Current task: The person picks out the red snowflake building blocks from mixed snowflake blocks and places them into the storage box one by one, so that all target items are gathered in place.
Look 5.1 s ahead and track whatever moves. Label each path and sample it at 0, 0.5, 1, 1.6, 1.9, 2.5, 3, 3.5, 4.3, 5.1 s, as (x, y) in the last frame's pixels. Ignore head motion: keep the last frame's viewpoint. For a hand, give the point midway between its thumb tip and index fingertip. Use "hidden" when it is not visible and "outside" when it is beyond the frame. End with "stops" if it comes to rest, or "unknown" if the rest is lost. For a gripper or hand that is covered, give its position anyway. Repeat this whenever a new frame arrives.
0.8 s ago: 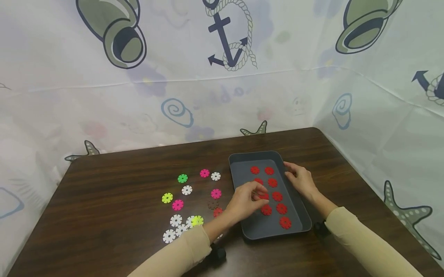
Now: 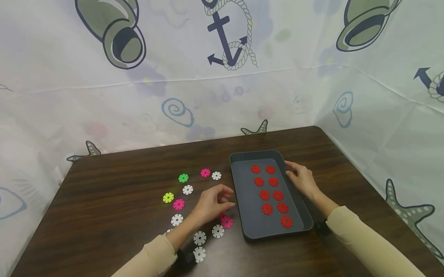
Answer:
red snowflake block: (221, 215) (221, 215) (221, 215) (221, 215) (220, 213) (220, 213) (221, 213) (220, 210) (248, 202) (272, 218)
left hand: (227, 199) (217, 206) (216, 211) (215, 214) (214, 214) (216, 213) (216, 213) (217, 210) (244, 202) (268, 219)

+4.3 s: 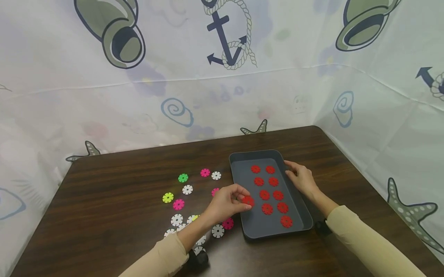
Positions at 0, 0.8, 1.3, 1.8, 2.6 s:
red snowflake block: (248, 202) (272, 218) (272, 220) stops
left hand: (244, 202) (268, 219) (268, 221) stops

